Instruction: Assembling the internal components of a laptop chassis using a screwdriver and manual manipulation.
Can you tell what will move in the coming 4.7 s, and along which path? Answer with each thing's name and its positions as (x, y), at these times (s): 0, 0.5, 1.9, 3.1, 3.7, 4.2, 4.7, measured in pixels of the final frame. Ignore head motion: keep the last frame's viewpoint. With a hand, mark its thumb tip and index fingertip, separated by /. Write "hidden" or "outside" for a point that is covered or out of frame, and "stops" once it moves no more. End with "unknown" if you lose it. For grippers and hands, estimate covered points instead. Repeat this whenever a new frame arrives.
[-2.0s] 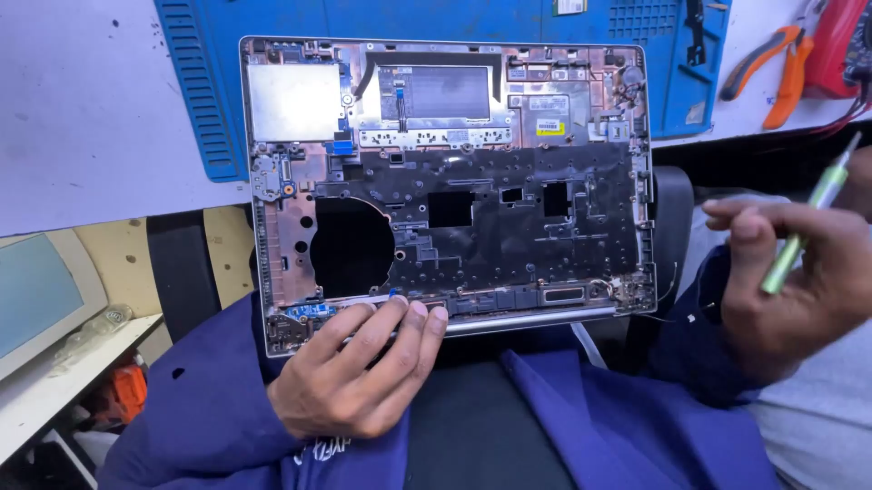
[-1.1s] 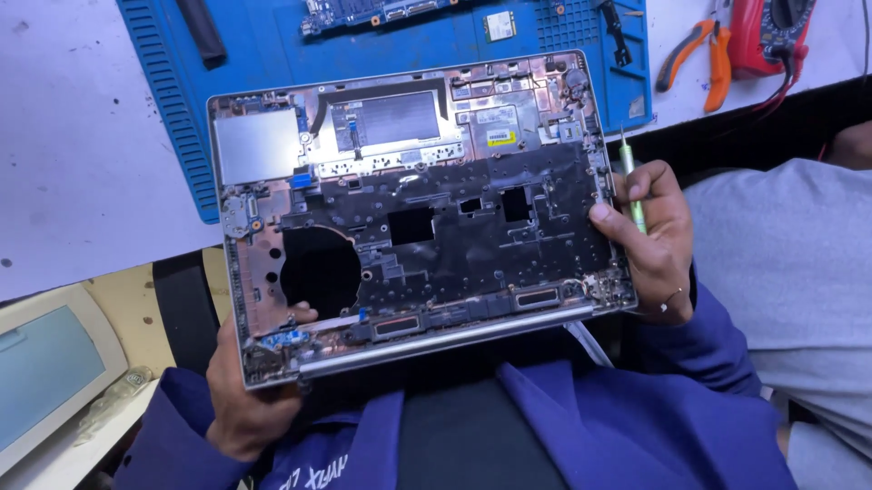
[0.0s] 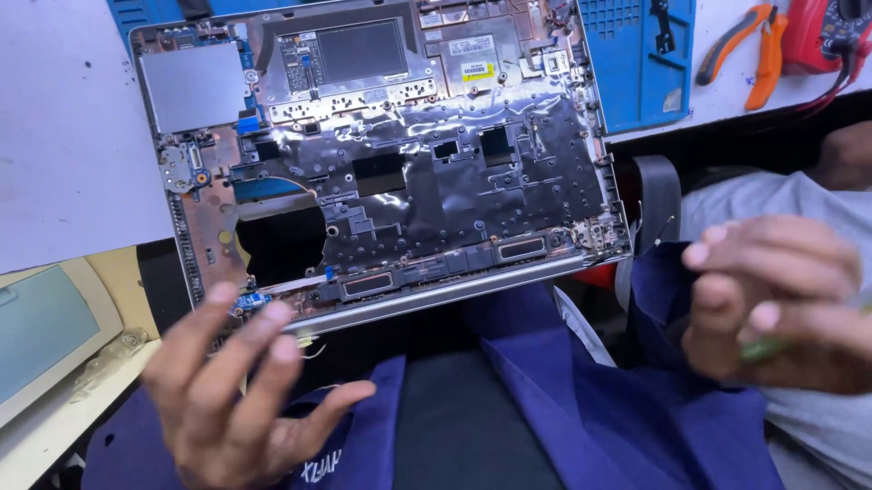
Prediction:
open laptop chassis: (381, 157) (380, 145) (392, 144) (390, 148) (391, 133) (395, 134) (389, 139)
green precision screwdriver: (774, 344) (649, 234) (707, 213) (669, 194) (684, 187) (688, 188) (677, 185)
left hand: (374, 384)/(285, 342) (461, 282)/(475, 246) (468, 279)/(475, 260) (552, 252)/(562, 227) (543, 258)/(574, 232) (536, 240)/(570, 221) (538, 239)/(569, 220)
right hand: (715, 272)/(702, 274) (551, 259)/(614, 264) (620, 225)/(652, 236) (589, 216)/(611, 216) (606, 228)/(624, 217) (602, 220)/(625, 213) (594, 227)/(616, 206)

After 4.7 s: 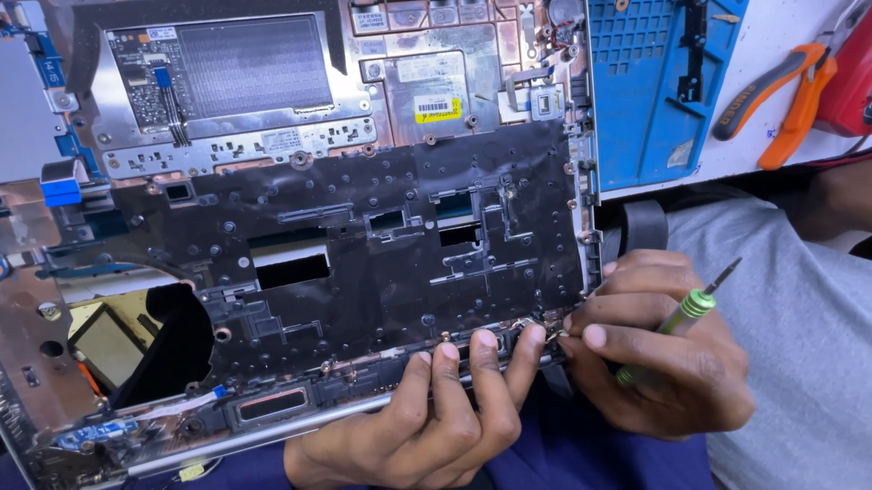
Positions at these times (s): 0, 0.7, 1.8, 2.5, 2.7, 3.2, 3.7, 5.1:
open laptop chassis: (289, 234) (288, 232) (287, 230) (272, 221) stops
green precision screwdriver: (679, 323) (707, 367) (662, 361) (625, 378) (609, 383) (578, 408) (609, 404) (634, 410)
left hand: (495, 357)/(537, 334) (496, 360)/(540, 331) (494, 356)/(511, 316) (435, 396)/(455, 349) (438, 403)/(448, 351) (421, 390)/(439, 346) (438, 395)/(458, 341) (441, 403)/(458, 351)
right hand: (567, 340)/(599, 338) (569, 356)/(605, 374) (574, 361)/(581, 365) (516, 344)/(540, 367) (514, 346)/(533, 369) (522, 405)/(519, 390) (545, 398)/(546, 386) (528, 364)/(575, 410)

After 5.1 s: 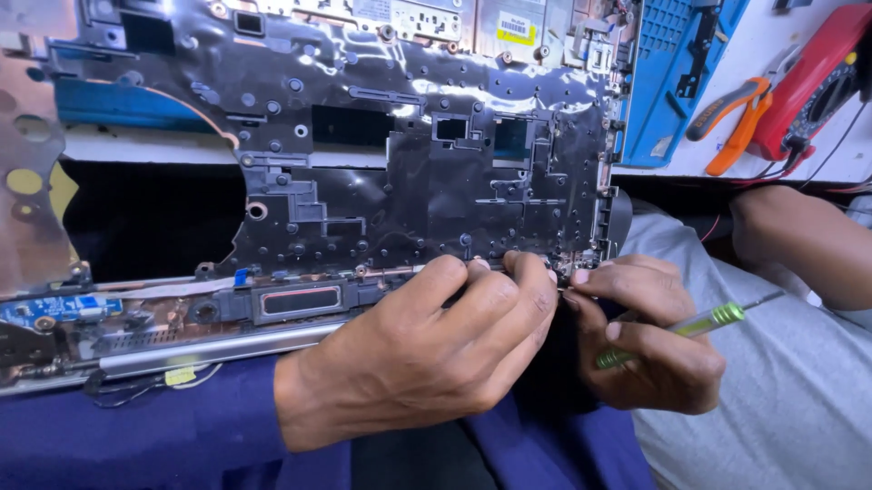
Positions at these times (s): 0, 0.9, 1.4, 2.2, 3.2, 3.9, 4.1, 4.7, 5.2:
open laptop chassis: (350, 116) (364, 121) (369, 118) (381, 118) (396, 121) (406, 126) (404, 122) (357, 178) (351, 179)
green precision screwdriver: (688, 329) (705, 313) (693, 321) (705, 318) (683, 315) (697, 303) (734, 318) (689, 313) (678, 316)
left hand: (535, 311)/(535, 274) (545, 310)/(557, 277) (558, 316)/(573, 279) (560, 307)/(583, 268) (559, 297)/(592, 265) (577, 305)/(594, 270) (575, 323)/(596, 271) (526, 318)/(553, 286) (522, 316)/(550, 286)
right hand: (581, 298)/(629, 334) (593, 292)/(641, 319) (599, 288)/(631, 326) (604, 291)/(639, 325) (625, 283)/(655, 332) (632, 288)/(658, 323) (682, 345)/(686, 303) (685, 327)/(625, 303) (670, 326)/(617, 310)

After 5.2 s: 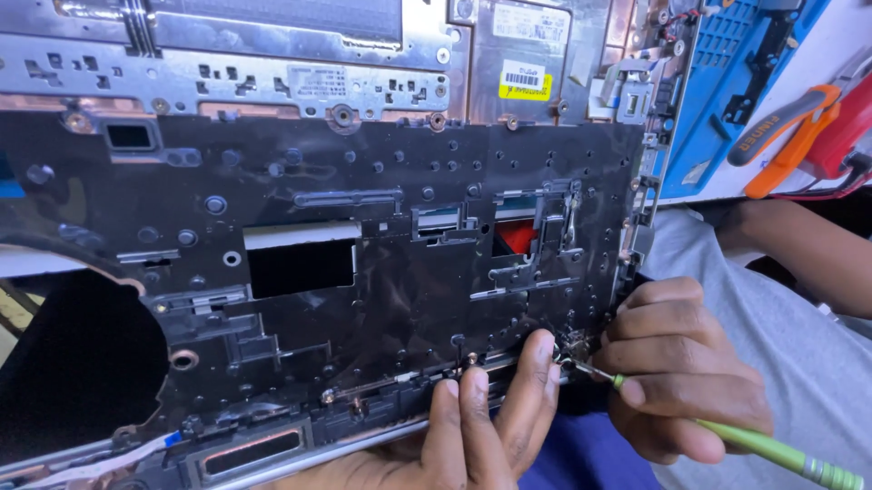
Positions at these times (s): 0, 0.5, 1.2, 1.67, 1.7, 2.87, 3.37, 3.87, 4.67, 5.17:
open laptop chassis: (300, 226) (304, 226) (299, 226) (298, 224) (298, 223) (291, 280) (289, 277) (282, 278) (248, 237) (238, 239)
green precision screwdriver: (722, 430) (716, 428) (706, 422) (700, 440) (700, 442) (577, 387) (573, 384) (568, 380) (632, 419) (647, 391)
left hand: (518, 406)/(555, 368) (511, 400)/(549, 367) (514, 398)/(544, 363) (511, 394)/(542, 359) (511, 392)/(541, 359) (540, 402)/(538, 372) (534, 404)/(539, 370) (541, 403)/(534, 366) (520, 406)/(538, 362) (523, 402)/(533, 360)
right hand: (713, 452)/(638, 396) (711, 454)/(632, 396) (692, 438)/(624, 389) (677, 449)/(622, 396) (676, 448)/(623, 397) (601, 410)/(601, 409) (598, 409)/(595, 407) (596, 394)/(596, 401) (629, 429)/(583, 390) (640, 395)/(607, 380)

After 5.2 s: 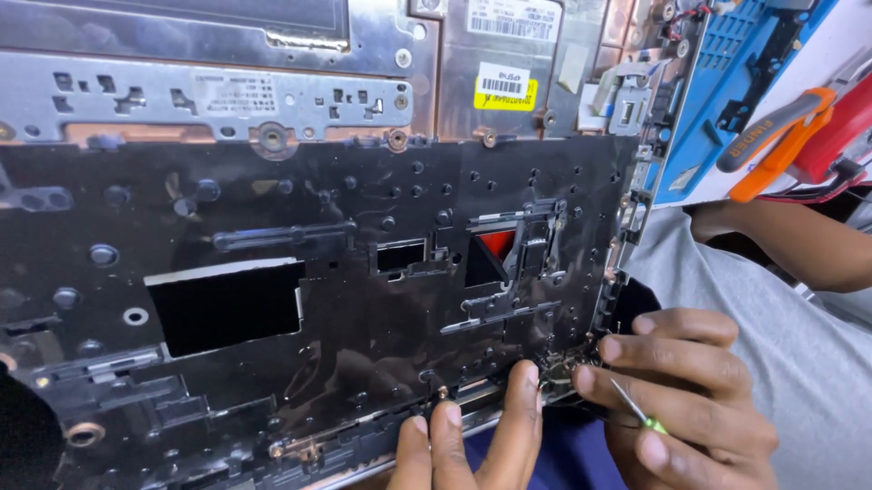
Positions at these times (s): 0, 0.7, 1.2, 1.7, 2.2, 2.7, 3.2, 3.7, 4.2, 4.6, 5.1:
open laptop chassis: (234, 264) (229, 260) (227, 259) (230, 259) (230, 258) (236, 261) (224, 261) (273, 268) hidden hidden (68, 413)
green precision screwdriver: (651, 427) (618, 415) (624, 413) (649, 431) (662, 447) (681, 452) (689, 456) (693, 472) (663, 365) outside outside
left hand: (527, 426)/(538, 387) (511, 434)/(533, 383) (524, 438)/(543, 388) (525, 414)/(523, 371) (519, 417)/(523, 371) (515, 416)/(520, 370) (504, 440)/(501, 410) outside outside outside outside
right hand: (645, 431)/(612, 414) (574, 396)/(595, 422) (577, 388)/(602, 426) (620, 422)/(592, 413) (656, 463)/(621, 433) (649, 465)/(610, 419) (668, 477)/(629, 427) (660, 488)/(628, 427) (609, 417)/(637, 353) outside outside

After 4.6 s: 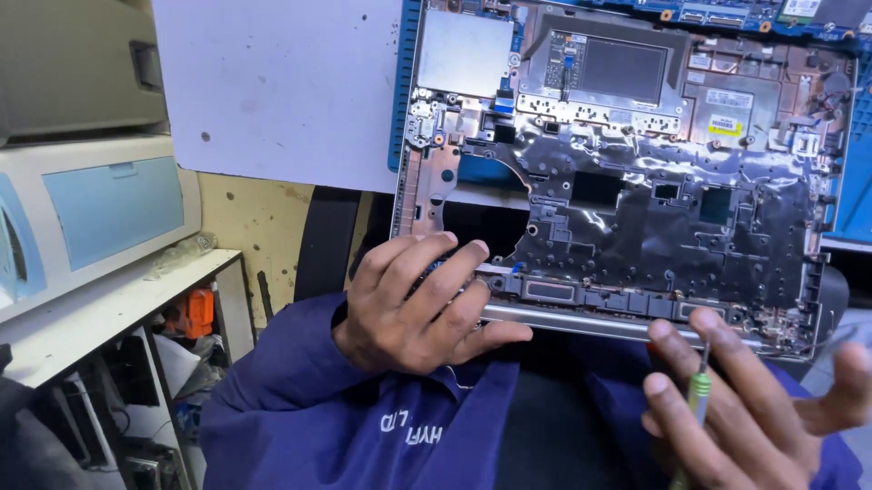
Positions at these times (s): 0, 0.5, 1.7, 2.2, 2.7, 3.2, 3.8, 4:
open laptop chassis: (604, 177) (582, 165) (580, 168) stops
green precision screwdriver: (696, 406) (598, 349) (633, 358) (627, 358) (633, 367) (620, 368) (614, 362) (612, 355)
left hand: (538, 339)/(481, 283) (504, 313)/(473, 261) (507, 291)/(491, 263) (507, 285)/(488, 264) (505, 299)/(485, 267) (493, 293)/(471, 271) (493, 294)/(474, 270) (503, 298)/(476, 273)
right hand: (645, 414)/(645, 385) (562, 343)/(562, 331) (555, 335)/(595, 325) (557, 329)/(593, 328) (560, 339)/(599, 339) (561, 347)/(582, 340) (563, 342)/(578, 341) (562, 333)/(576, 335)

